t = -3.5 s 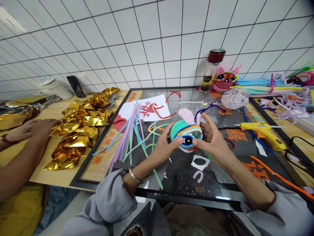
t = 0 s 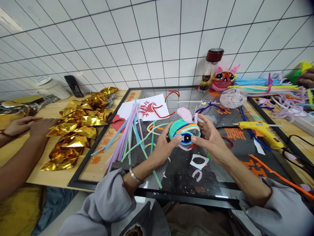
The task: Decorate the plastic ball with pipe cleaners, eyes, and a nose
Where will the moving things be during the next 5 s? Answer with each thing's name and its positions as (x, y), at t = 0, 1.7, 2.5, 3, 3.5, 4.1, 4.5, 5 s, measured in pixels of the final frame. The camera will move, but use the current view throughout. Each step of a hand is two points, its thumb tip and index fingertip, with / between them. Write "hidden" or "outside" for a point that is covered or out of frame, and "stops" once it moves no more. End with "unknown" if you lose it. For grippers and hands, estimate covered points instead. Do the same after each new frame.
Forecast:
right hand: (190, 136)/(196, 115) (189, 131)/(201, 113) stops

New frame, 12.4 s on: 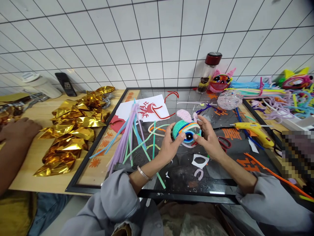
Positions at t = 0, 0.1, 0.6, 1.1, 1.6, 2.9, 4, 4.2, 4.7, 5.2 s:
plastic ball decorated with pipe cleaners and eyes: (186, 133) (186, 133) (186, 133) (186, 133) (186, 134) (186, 134) (180, 132) (185, 128) stops
left hand: (183, 133)/(176, 124) (183, 133)/(176, 124) (183, 133)/(176, 124) (184, 133)/(177, 124) (182, 133)/(176, 124) (189, 139)/(175, 122) (175, 129)/(169, 118) (181, 127)/(176, 117) (189, 135)/(177, 120) (190, 140)/(174, 118)
right hand: (192, 134)/(196, 116) (193, 134)/(196, 116) (192, 135)/(196, 116) (193, 134)/(196, 116) (192, 135)/(196, 116) (191, 137)/(195, 118) (207, 124)/(195, 121) (211, 122)/(202, 117) stops

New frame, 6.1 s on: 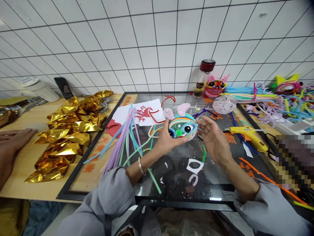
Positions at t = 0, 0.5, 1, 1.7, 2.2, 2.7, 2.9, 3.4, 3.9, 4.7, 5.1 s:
plastic ball decorated with pipe cleaners and eyes: (183, 128) (191, 122) (182, 131) (176, 126) (180, 131) (183, 134) (184, 134) (184, 130) stops
red-handled scissors: (220, 149) (220, 149) (220, 149) (206, 144) hidden hidden hidden hidden hidden hidden hidden
left hand: (189, 140)/(175, 120) (196, 134)/(186, 111) (186, 142)/(176, 122) (180, 134)/(170, 119) (184, 142)/(171, 120) (186, 146)/(173, 122) (188, 145)/(174, 121) (187, 142)/(175, 119) (185, 144)/(172, 119) (181, 143)/(168, 119) (179, 142)/(168, 119)
right hand: (213, 124)/(201, 119) (220, 122)/(211, 115) (202, 127)/(196, 122) (213, 148)/(206, 145) (197, 134)/(188, 129) (195, 136)/(188, 132) (195, 135)/(190, 135) (197, 135)/(192, 134) (198, 134)/(192, 124) (207, 126)/(206, 124) (208, 126)/(206, 125)

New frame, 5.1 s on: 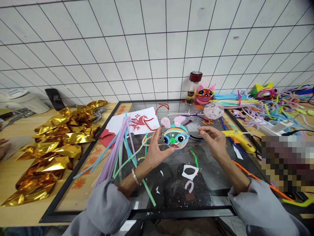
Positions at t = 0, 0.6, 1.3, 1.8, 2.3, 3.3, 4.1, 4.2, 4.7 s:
short bright green pipe cleaner: (195, 159) (195, 159) (199, 151) (200, 159) (200, 176) stops
left hand: (173, 147)/(162, 126) (174, 148)/(162, 126) (174, 149)/(163, 127) (167, 143)/(161, 128) (157, 136)/(156, 129) (159, 138)/(159, 131) (159, 138)/(160, 132) (159, 138)/(160, 132) (155, 136)/(156, 130)
right hand: (200, 131)/(198, 130) (196, 148)/(200, 150) (195, 151)/(199, 152) (194, 159)/(195, 160) (217, 121)/(214, 129) (198, 144)/(187, 136) (194, 151)/(183, 147) (194, 150)/(184, 147) (195, 146)/(189, 146)

